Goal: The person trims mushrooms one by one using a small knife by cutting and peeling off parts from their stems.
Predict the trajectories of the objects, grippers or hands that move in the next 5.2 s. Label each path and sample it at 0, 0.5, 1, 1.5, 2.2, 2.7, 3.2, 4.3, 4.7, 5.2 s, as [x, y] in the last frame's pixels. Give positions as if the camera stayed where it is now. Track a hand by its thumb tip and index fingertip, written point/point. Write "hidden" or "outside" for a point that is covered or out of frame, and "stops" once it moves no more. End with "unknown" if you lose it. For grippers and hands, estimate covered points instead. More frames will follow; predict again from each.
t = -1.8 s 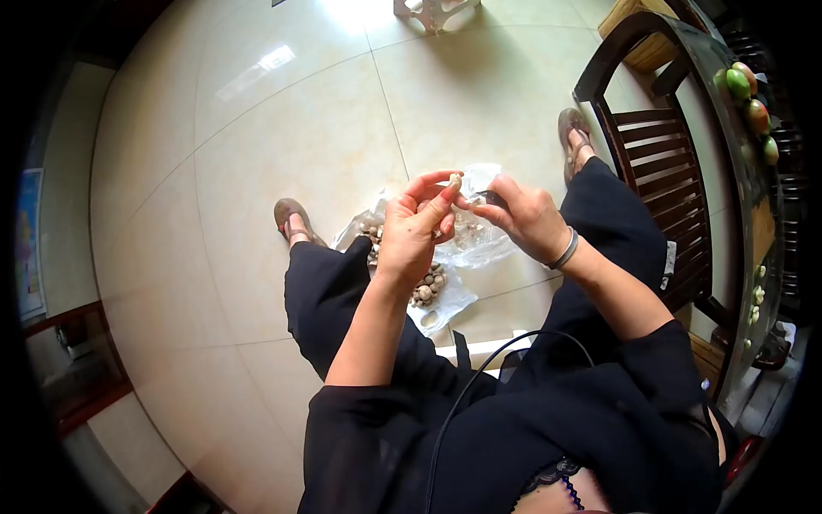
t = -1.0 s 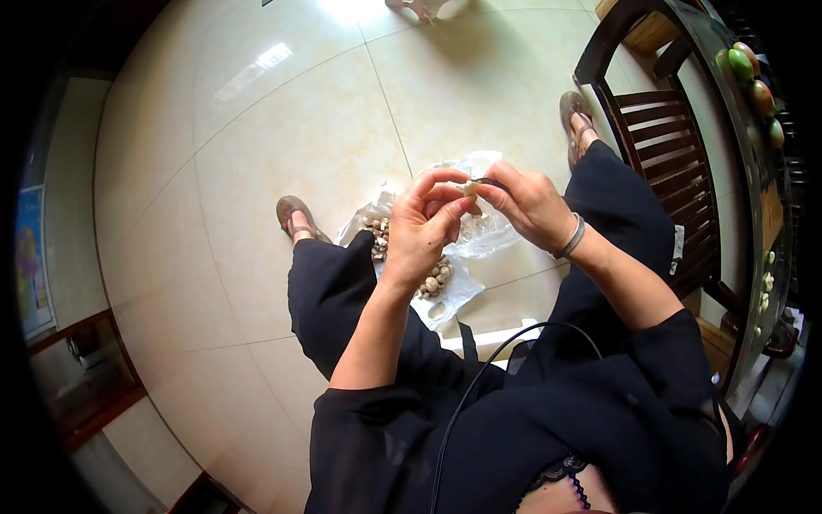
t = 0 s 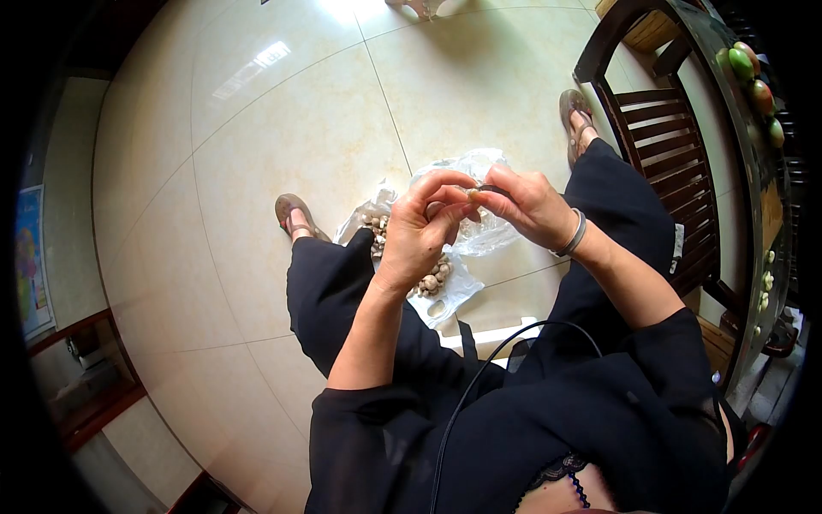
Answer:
small dark-handled knife: [492, 189] [490, 192] [486, 196] [503, 193] [514, 200] [518, 204] [516, 184] [509, 187] [515, 180] [517, 180]
small pale garlic-like clove: [471, 193] [474, 194] [463, 189] [456, 184] [467, 191] [471, 189] [454, 184] [460, 196] [467, 200] [468, 200]
left hand: [467, 206]/[473, 186] [468, 207]/[476, 189] [462, 195]/[467, 178] [453, 185]/[450, 171] [464, 191]/[461, 183] [464, 187]/[470, 182] [446, 182]/[463, 178] [454, 188]/[461, 193] [460, 194]/[470, 197] [462, 196]/[474, 196]
right hand: [480, 203]/[492, 196] [481, 204]/[491, 198] [478, 208]/[494, 198] [476, 214]/[491, 200] [488, 198]/[481, 206] [490, 190]/[480, 202] [496, 183]/[489, 192] [479, 201]/[484, 189] [487, 184]/[491, 181] [487, 184]/[484, 175]

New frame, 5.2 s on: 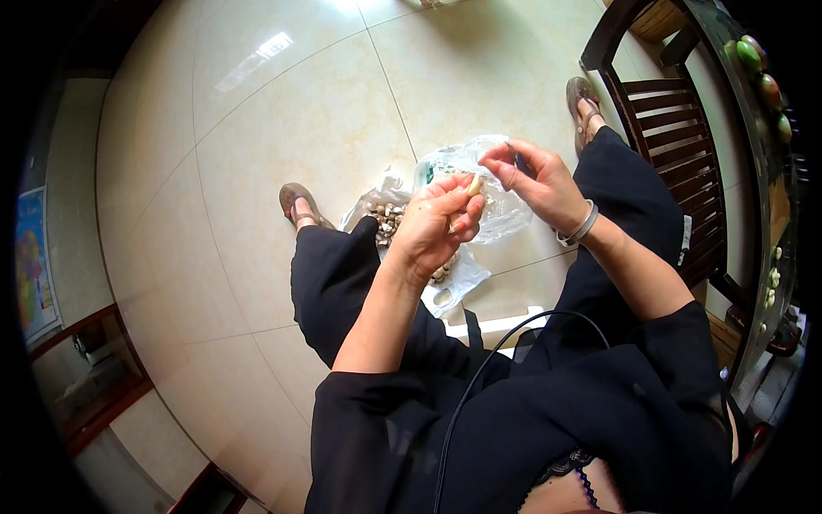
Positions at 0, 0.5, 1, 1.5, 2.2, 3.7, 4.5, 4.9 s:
small dark-handled knife: [524, 166] [525, 173] [511, 174] [512, 171] [516, 169] hidden [523, 156] [492, 159]
left hand: [467, 182]/[480, 182] [479, 184]/[493, 186] [467, 186]/[469, 182] [469, 181]/[467, 183] [472, 184]/[476, 179] [468, 183]/[462, 206] [459, 199]/[463, 189] [470, 194]/[470, 195]
right hand: [493, 170]/[490, 161] [498, 169]/[495, 175] [489, 182]/[486, 181] [492, 184]/[485, 182] [493, 178]/[491, 172] [782, 241]/[784, 250] [507, 161]/[515, 158] [491, 168]/[488, 168]

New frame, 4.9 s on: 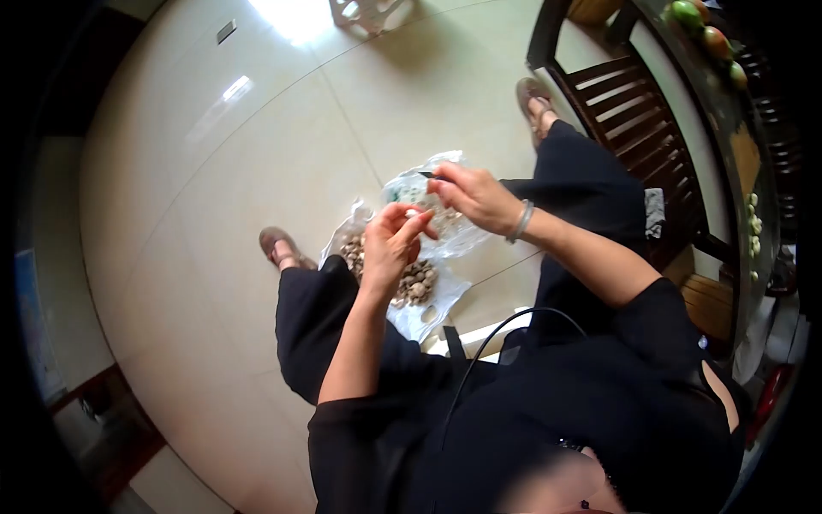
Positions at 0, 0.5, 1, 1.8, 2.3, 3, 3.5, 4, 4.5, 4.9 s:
small dark-handled knife: [438, 177] [432, 187] [446, 199] [436, 211] [429, 214] [423, 213] hidden hidden hidden hidden
small pale garlic-like clove: [414, 215] [420, 215] [412, 211] [420, 218] [419, 219] [417, 216] [419, 204] [417, 201] [414, 202] [413, 195]
left hand: [423, 214]/[424, 215] [424, 222]/[426, 213] [401, 211]/[411, 199] [410, 220]/[419, 204] [408, 219]/[418, 211] [407, 213]/[418, 208] [405, 211]/[409, 206] [405, 211]/[415, 204] [413, 204]/[425, 188] [410, 202]/[420, 187]
right hand: [438, 186]/[437, 186] [437, 192]/[436, 192] [433, 215]/[435, 196] [429, 222]/[437, 212] [424, 226]/[443, 214] [424, 223]/[441, 212] [429, 212]/[435, 203] [429, 203]/[441, 196] stops

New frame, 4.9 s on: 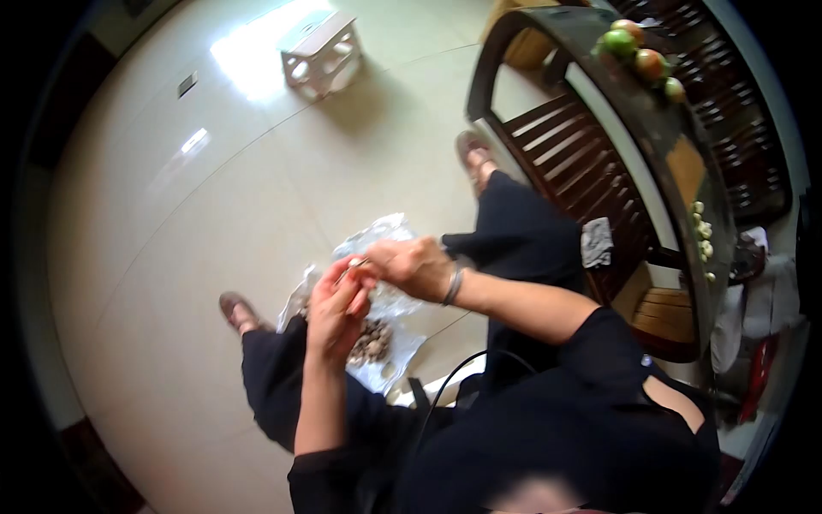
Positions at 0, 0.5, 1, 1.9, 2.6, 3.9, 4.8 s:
small pale garlic-like clove: [355, 265] [330, 263] [340, 267] [356, 271] stops
left hand: [352, 271]/[361, 256] [331, 267]/[333, 253] [342, 272]/[332, 259] [348, 275]/[357, 264] [350, 277]/[361, 267] [346, 273]/[355, 265] [347, 279]/[351, 266]

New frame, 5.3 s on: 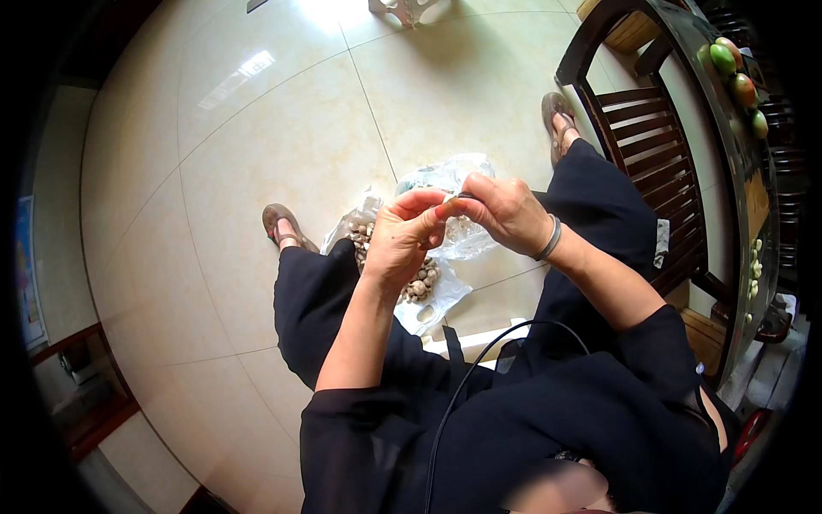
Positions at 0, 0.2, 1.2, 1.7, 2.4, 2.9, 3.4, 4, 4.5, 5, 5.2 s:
small dark-handled knife: [464, 195] [464, 199] [462, 212] [472, 197] [493, 192] [488, 186] [495, 181] [491, 187] [487, 189] [484, 192] [480, 195]
small pale garlic-like clove: [450, 198] [449, 199] [449, 205] [429, 189] [444, 193] [451, 194] [446, 193] [449, 196] stops
left hand: [441, 208]/[447, 198] [439, 207]/[444, 199] [435, 201]/[446, 198] [415, 188]/[432, 185] [436, 192]/[440, 185] [444, 200]/[445, 192] [430, 197]/[441, 184] [443, 199]/[441, 192] [444, 202]/[445, 194] [448, 205]/[446, 199] [451, 205]/[444, 194]
right hand: [458, 209]/[474, 198] [456, 210]/[476, 201] [452, 222]/[472, 210] [450, 224]/[473, 203] [465, 197]/[458, 202] [468, 195]/[465, 197] [467, 186]/[464, 187] [462, 194]/[456, 194] [468, 198]/[460, 197] [468, 196]/[466, 197] [465, 200]/[467, 199]

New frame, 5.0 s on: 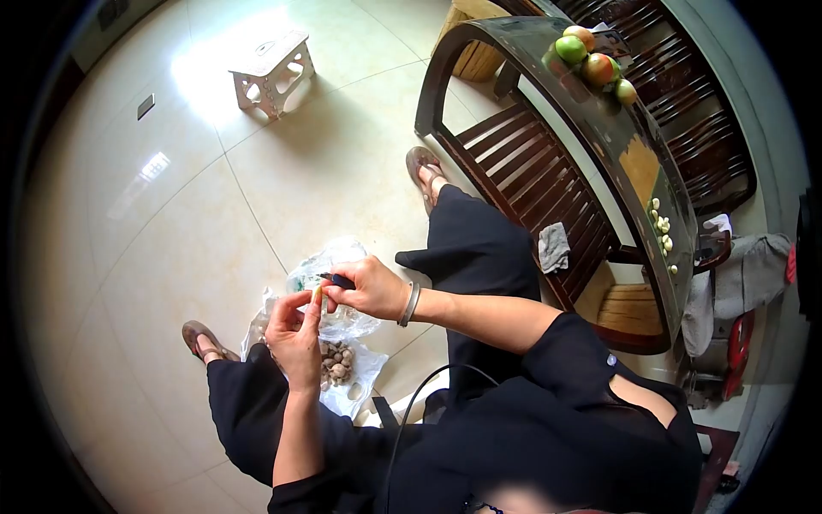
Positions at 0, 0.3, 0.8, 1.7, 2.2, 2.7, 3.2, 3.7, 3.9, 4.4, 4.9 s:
small dark-handled knife: [342, 280] [340, 283] [345, 273] [342, 277] [344, 269] [337, 286] [457, 238] [578, 191] [407, 240] [326, 276] [329, 274]
left hand: [315, 301]/[312, 296] [318, 300]/[310, 291] [313, 300]/[314, 289] [302, 299]/[311, 277] [311, 303]/[315, 273] [326, 307]/[321, 279] [313, 318]/[317, 291] [314, 310]/[320, 300] [316, 312]/[320, 303] [298, 297]/[307, 280] [298, 294]/[307, 279]
right hand: [327, 289]/[328, 289] [327, 292]/[330, 290] [329, 282]/[329, 276] [332, 290]/[333, 282] [320, 280]/[320, 281] [326, 301]/[317, 275] [644, 196]/[657, 185] [575, 198]/[583, 181] [404, 253]/[400, 243] [326, 286]/[334, 289] [324, 279]/[345, 291]

